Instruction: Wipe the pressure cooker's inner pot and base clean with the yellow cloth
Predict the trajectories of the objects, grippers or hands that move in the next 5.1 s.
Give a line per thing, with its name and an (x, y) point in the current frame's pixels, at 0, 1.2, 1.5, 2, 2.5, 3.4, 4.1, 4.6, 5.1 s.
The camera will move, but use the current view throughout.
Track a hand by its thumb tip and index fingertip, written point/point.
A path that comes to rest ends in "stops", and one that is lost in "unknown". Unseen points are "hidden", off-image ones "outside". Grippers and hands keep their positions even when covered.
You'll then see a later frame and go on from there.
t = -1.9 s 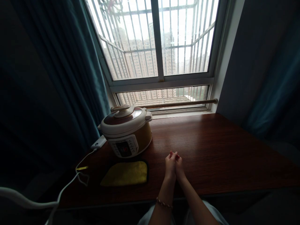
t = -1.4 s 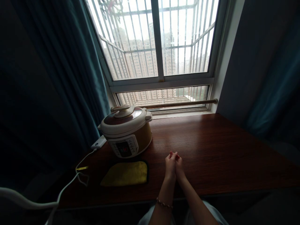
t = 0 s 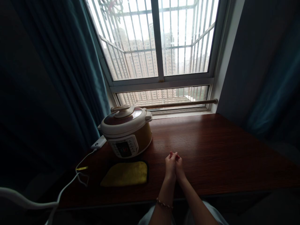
yellow cloth: (126, 174) (126, 174) (126, 174) (126, 174) (126, 174) (162, 166) (167, 165) stops
left hand: (177, 153)/(178, 157) (177, 152)/(178, 157) (177, 153)/(178, 157) (177, 152)/(178, 157) (157, 153)/(149, 156) (176, 165)/(176, 163) (170, 164)/(168, 163) (168, 162)/(165, 156) (171, 165)/(167, 159)

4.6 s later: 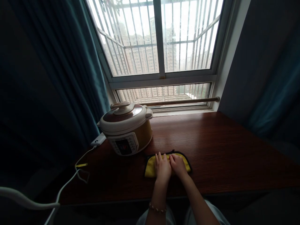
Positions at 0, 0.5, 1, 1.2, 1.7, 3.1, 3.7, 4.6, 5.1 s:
yellow cloth: (168, 164) (170, 164) (170, 167) (172, 168) (172, 168) (172, 168) (172, 171) stops
pressure cooker base with inner pot: (129, 137) (129, 137) (129, 137) (129, 137) (129, 137) (129, 137) (129, 137) (136, 138) (143, 137)
pressure cooker lid: (124, 116) (124, 116) (124, 116) (124, 116) (124, 116) (124, 116) (124, 116) (129, 117) (140, 115)
left hand: (168, 160)/(165, 155) (171, 163)/(167, 157) (172, 174)/(167, 161) (173, 177)/(168, 163) (173, 182)/(169, 164) (168, 175)/(169, 164) (90, 128)/(93, 124) (108, 121)/(109, 121) (121, 116)/(123, 115)
right hand: (171, 155)/(170, 161) (173, 157)/(172, 162) (177, 159)/(175, 164) (177, 159)/(175, 164) (177, 159)/(175, 164) (178, 159)/(177, 163) (160, 122)/(159, 126) (150, 105)/(151, 108) (160, 106)/(161, 108)

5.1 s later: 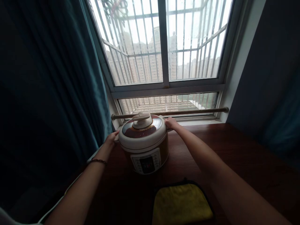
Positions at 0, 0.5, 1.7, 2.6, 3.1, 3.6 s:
pressure cooker base with inner pot: (146, 154) (162, 154) (174, 153) stops
pressure cooker lid: (142, 130) (160, 128) (173, 127) stops
left hand: (122, 132)/(125, 130) (136, 126)/(138, 126) (148, 123)/(150, 123) stops
right hand: (165, 120)/(166, 122) (182, 120)/(182, 123) (196, 120)/(196, 125) (194, 120)/(194, 120) (194, 119)/(194, 119) unknown

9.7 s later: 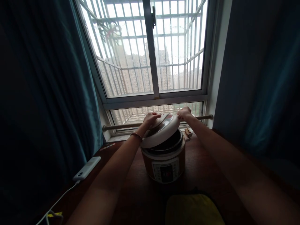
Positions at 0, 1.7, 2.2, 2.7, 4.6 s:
yellow cloth: (192, 210) (192, 210) (192, 210) (192, 210) (186, 128)
pressure cooker lid: (160, 129) (104, 213) (103, 208) (103, 199) (100, 201)
left hand: (160, 116)/(159, 118) outside unknown
right hand: (177, 111)/(178, 112) (128, 214)/(134, 205) (126, 204)/(131, 196) (125, 189)/(129, 189) (186, 133)/(189, 130)

